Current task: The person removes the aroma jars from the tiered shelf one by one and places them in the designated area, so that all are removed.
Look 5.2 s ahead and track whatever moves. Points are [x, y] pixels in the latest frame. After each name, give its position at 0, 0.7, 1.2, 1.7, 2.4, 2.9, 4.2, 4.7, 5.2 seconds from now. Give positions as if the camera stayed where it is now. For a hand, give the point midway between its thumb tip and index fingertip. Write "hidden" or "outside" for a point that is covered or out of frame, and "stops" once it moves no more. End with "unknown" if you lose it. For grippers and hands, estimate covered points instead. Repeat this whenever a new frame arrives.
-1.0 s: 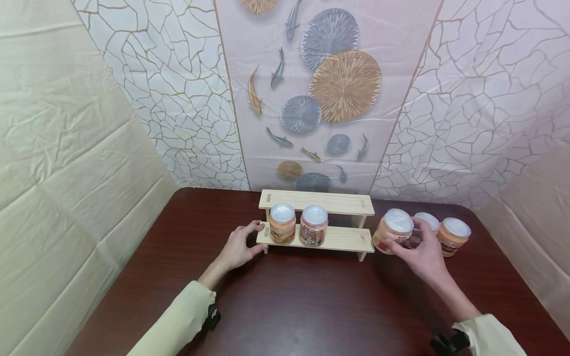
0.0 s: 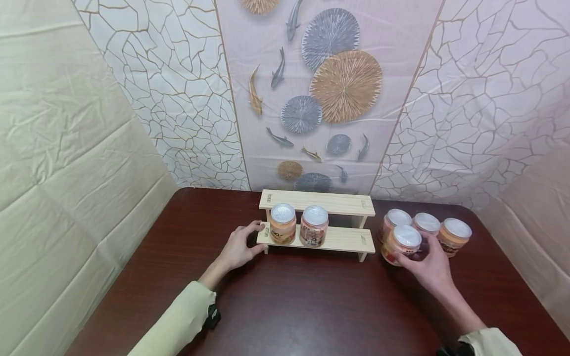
right hand: [410, 243] [409, 247] [409, 248] [410, 248] [383, 234] [348, 229] [321, 223] [321, 223] [326, 223]

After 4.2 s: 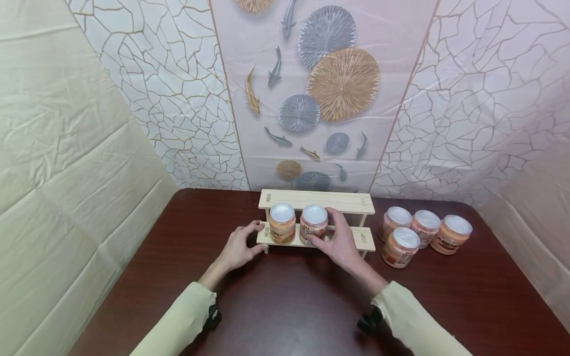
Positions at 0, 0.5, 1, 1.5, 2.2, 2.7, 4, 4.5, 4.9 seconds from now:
pink aroma jar with white lid and brown label: [313, 225] [313, 225] [318, 224] [331, 221] [355, 215] [370, 212] [424, 211] [438, 216] [445, 221]
right hand: [320, 222] [320, 222] [325, 222] [338, 218] [363, 214] [379, 210] [433, 209] [447, 213] [454, 220]

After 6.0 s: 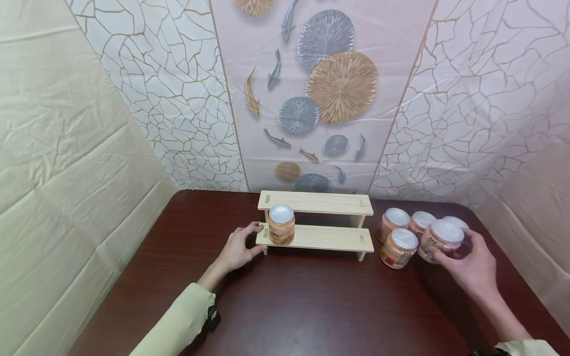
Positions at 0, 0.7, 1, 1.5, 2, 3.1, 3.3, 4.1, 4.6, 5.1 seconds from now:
pink aroma jar with white lid and brown label: [441, 241] [435, 248] [432, 251] stops
right hand: [451, 239] [443, 247] [442, 250] [439, 252] [439, 252] [354, 229] [333, 230] [296, 227] [289, 223] [288, 221]

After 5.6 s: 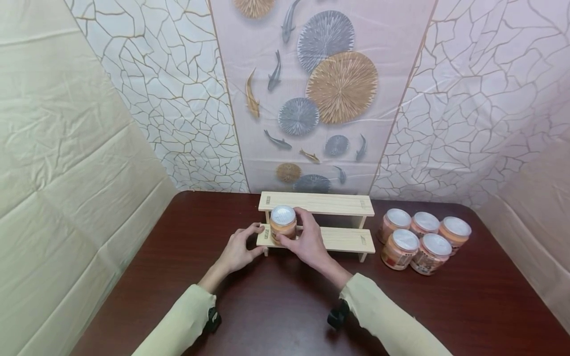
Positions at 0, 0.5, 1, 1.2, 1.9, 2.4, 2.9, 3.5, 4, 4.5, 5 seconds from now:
yellow-orange aroma jar with white lid: [283, 225] [293, 223] [309, 218] [317, 216] [348, 210] [374, 204] [401, 204] [430, 208] [452, 212] [468, 219] [475, 224]
right hand: [289, 223] [299, 220] [316, 215] [324, 213] [356, 206] [384, 200] [411, 200] [441, 204] [462, 211] [477, 218] [485, 223]

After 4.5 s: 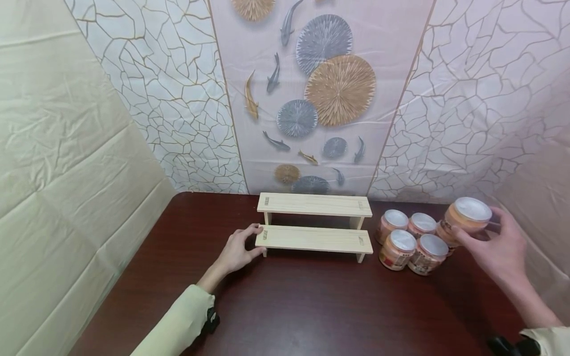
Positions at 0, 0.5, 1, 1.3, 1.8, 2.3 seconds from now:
yellow-orange aroma jar with white lid: [464, 220] [471, 225] [474, 232] [475, 238] [473, 246] hidden
right hand: [473, 219] [481, 224] [484, 231] [486, 235] [485, 244] unknown

